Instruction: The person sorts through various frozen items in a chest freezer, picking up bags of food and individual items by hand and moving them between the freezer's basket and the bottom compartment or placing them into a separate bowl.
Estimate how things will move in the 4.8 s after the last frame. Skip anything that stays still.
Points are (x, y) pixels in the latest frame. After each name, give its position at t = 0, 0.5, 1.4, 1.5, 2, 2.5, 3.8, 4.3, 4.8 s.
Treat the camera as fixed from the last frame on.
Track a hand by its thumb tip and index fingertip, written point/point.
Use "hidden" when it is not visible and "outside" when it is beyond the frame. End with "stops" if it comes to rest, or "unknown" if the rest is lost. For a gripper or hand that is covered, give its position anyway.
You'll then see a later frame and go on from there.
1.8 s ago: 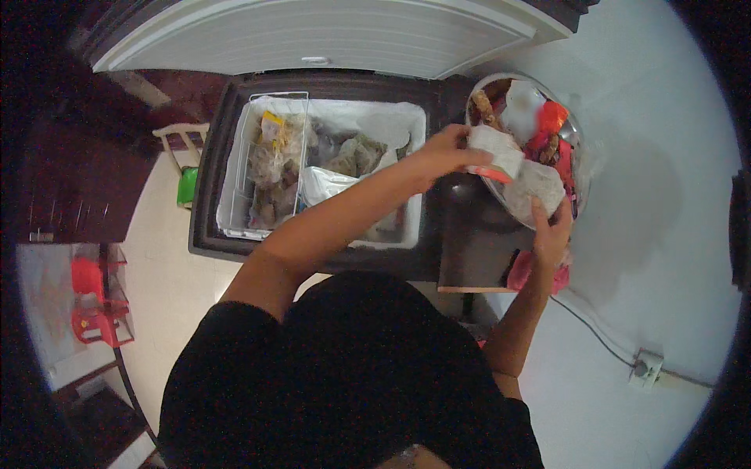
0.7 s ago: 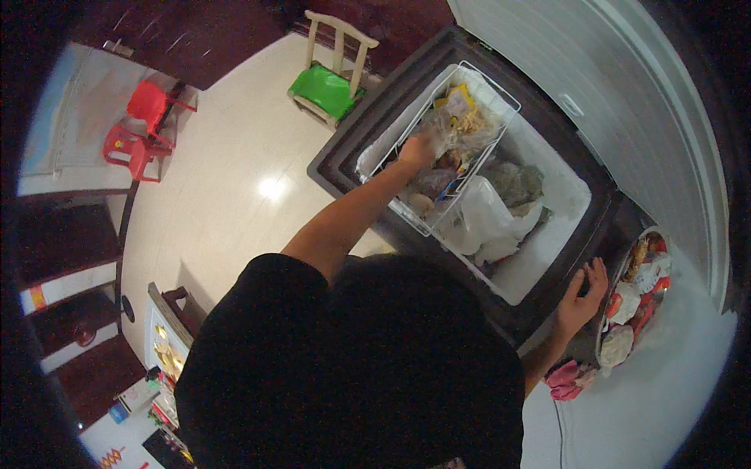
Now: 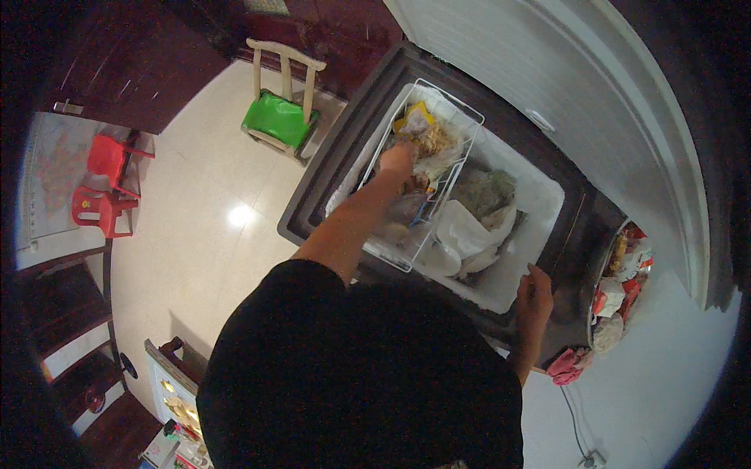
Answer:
clear bag of round frozen pieces: (402, 152) (405, 184) (540, 277) (546, 282) (555, 266) (630, 303) stops
left hand: (408, 166)/(407, 156) (411, 158)/(414, 153) (495, 251)/(502, 226) (508, 267)/(518, 233) (527, 261)/(530, 227) (458, 233)/(463, 228) (410, 171)/(411, 167) (438, 157)/(426, 157) (428, 133)/(427, 131)
right hand: (527, 281)/(533, 267) (502, 277)/(506, 264) (582, 248)/(564, 222) (590, 252)/(572, 222) (584, 249)/(570, 224) (651, 314)/(650, 301) (632, 314)/(642, 311) (626, 335)/(632, 328) (599, 295)/(602, 289)

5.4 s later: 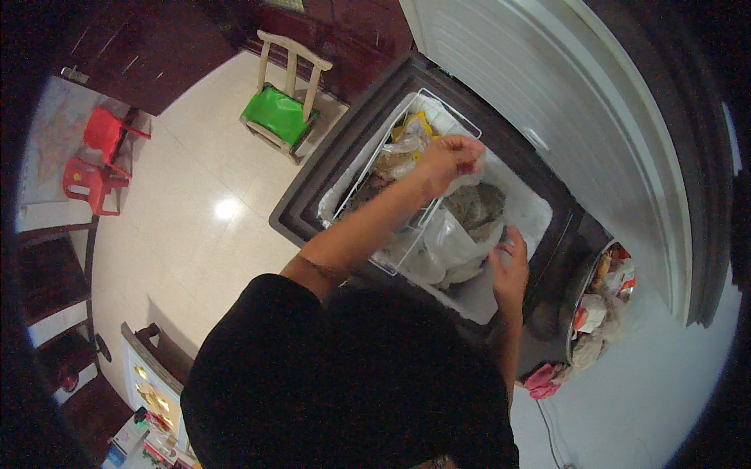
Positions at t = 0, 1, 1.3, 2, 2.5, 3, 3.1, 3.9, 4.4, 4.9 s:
smiley-face plastic bag of food strips: (440, 182) (507, 239) (515, 273) (491, 288) (499, 275) (493, 265) (495, 263) (543, 305) (545, 322) (559, 327)
small clear bag of yellowish strips: hidden (396, 165) (396, 165) (396, 165) (408, 144) (437, 163) (454, 175) (505, 314) (530, 367) (543, 362)
left hand: (477, 154)/(479, 149) (443, 196)/(465, 188) (480, 246)/(492, 216) (464, 277)/(466, 250) (406, 157)/(402, 128) (430, 145)/(426, 144) (447, 145)/(444, 145) (486, 245)/(481, 247) (527, 301)/(526, 297) (539, 301)/(531, 288)
right hand: (497, 248)/(509, 234) (560, 266)/(553, 246) (562, 281)/(559, 259) (498, 284)/(492, 269) (503, 292)/(503, 276) (492, 282)/(495, 267) (503, 276)/(506, 260) (540, 312)/(554, 278) (529, 323)/(545, 294) (540, 318)/(532, 290)

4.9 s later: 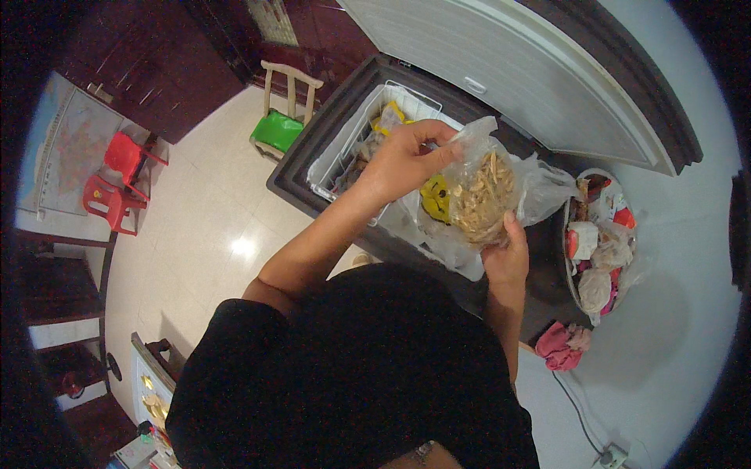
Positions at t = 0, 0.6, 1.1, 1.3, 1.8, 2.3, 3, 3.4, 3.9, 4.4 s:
smiley-face plastic bag of food strips: (516, 199) (515, 196) (507, 184) (518, 172) (504, 197) (501, 187) (473, 140) (480, 168) (487, 196) (490, 194)
small clear bag of yellowish strips: (483, 193) (459, 165) (444, 166) (473, 186) (443, 173) (446, 193) (414, 145) (420, 158) (436, 177) (436, 172)
left hand: (464, 151)/(461, 152) (445, 160)/(452, 146) (425, 156)/(438, 147) (462, 187)/(469, 171) (423, 154)/(438, 155) (433, 168)/(449, 168) (390, 137)/(417, 132) (403, 144)/(426, 142) (424, 158)/(440, 161) (422, 152)/(434, 153)
right hand: (505, 215)/(493, 196) (516, 205)/(515, 188) (524, 201)/(519, 184) (500, 211)/(507, 192) (506, 215)/(519, 198) (516, 206)/(520, 195) (569, 234)/(562, 224) (521, 210)/(516, 197) (496, 207)/(492, 195) (499, 210)/(496, 196)

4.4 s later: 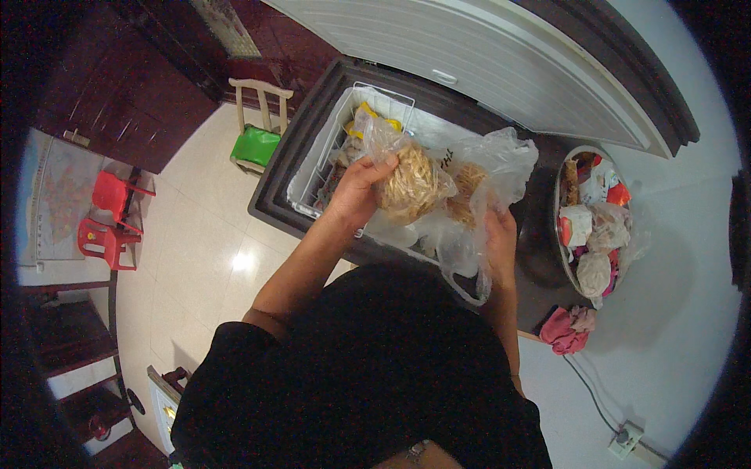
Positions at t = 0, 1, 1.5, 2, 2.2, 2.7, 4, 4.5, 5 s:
smiley-face plastic bag of food strips: (473, 192) (502, 198) (484, 191) (486, 207) (473, 199) (471, 221) (445, 226) (437, 233) (436, 203)
small clear bag of yellowish strips: (410, 183) (455, 211) (477, 226) (472, 213) hidden hidden hidden hidden hidden
left hand: (394, 162)/(408, 159) (450, 199)/(451, 173) (428, 169)/(428, 156) (452, 202)/(462, 184) (463, 251)/(496, 235) (448, 223)/(481, 150) (437, 181)/(448, 181) (442, 203)/(434, 195) (406, 170)/(402, 167)
right hand: (485, 208)/(480, 192) (473, 226)/(485, 195) (480, 235)/(491, 214) (488, 219)/(497, 198) (486, 222)/(492, 201) (488, 219)/(475, 211) (482, 213)/(479, 203) (501, 214)/(496, 200) (510, 207)/(509, 190)

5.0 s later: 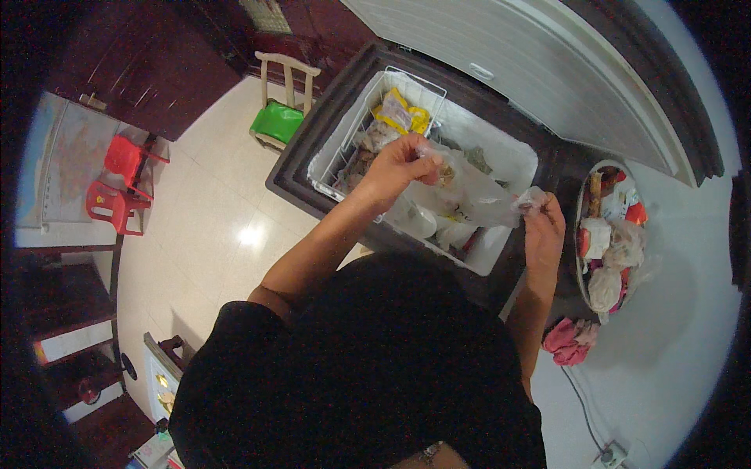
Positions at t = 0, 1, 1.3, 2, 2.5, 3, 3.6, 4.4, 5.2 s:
smiley-face plastic bag of food strips: (464, 197) (469, 180) (452, 215) (497, 176) (492, 179) (458, 180) (444, 142) (481, 220) (452, 118)
left hand: (438, 160)/(433, 157) (462, 132)/(469, 143) (499, 143)/(503, 156) (479, 190)/(483, 120) (528, 188)/(527, 163) (457, 141)/(498, 179) (467, 111)/(488, 131) (464, 197)/(472, 188) (469, 160)/(465, 151)
right hand: (535, 211)/(536, 194) (545, 179)/(534, 165) (545, 189)/(550, 158) (544, 164)/(536, 159) (504, 179)/(515, 161) (472, 196)/(473, 175) (477, 218)/(479, 196) (514, 173)/(510, 166) (483, 169)/(491, 164)

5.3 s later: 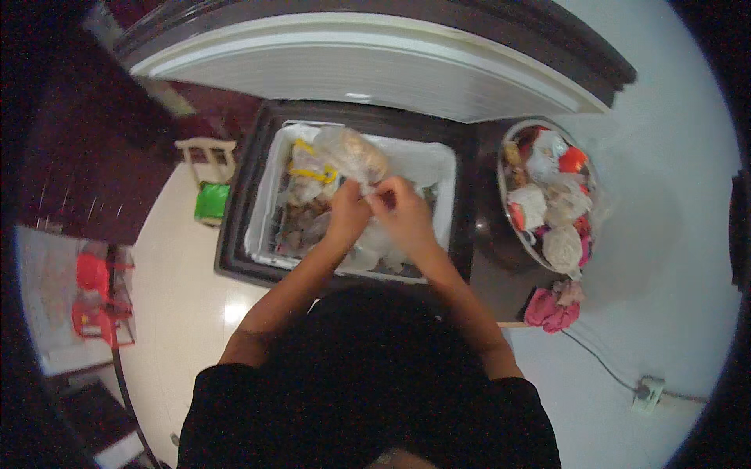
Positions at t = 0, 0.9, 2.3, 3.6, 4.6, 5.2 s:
smiley-face plastic bag of food strips: (353, 156) (373, 182) (630, 204) (579, 166) stops
yellow-edged food packet: (310, 163) (310, 163) (310, 163) (305, 161) (288, 187) (354, 219)
left hand: (376, 196)/(371, 184) (388, 230)/(394, 213) (399, 268)/(395, 256) (327, 162)/(326, 158) (323, 198)/(336, 195) (385, 237)/(391, 245)
right hand: (372, 200)/(381, 192) (403, 223)/(408, 212) (649, 220)/(650, 213) (460, 259)/(461, 259) (354, 224)/(359, 214) (395, 255)/(398, 253)

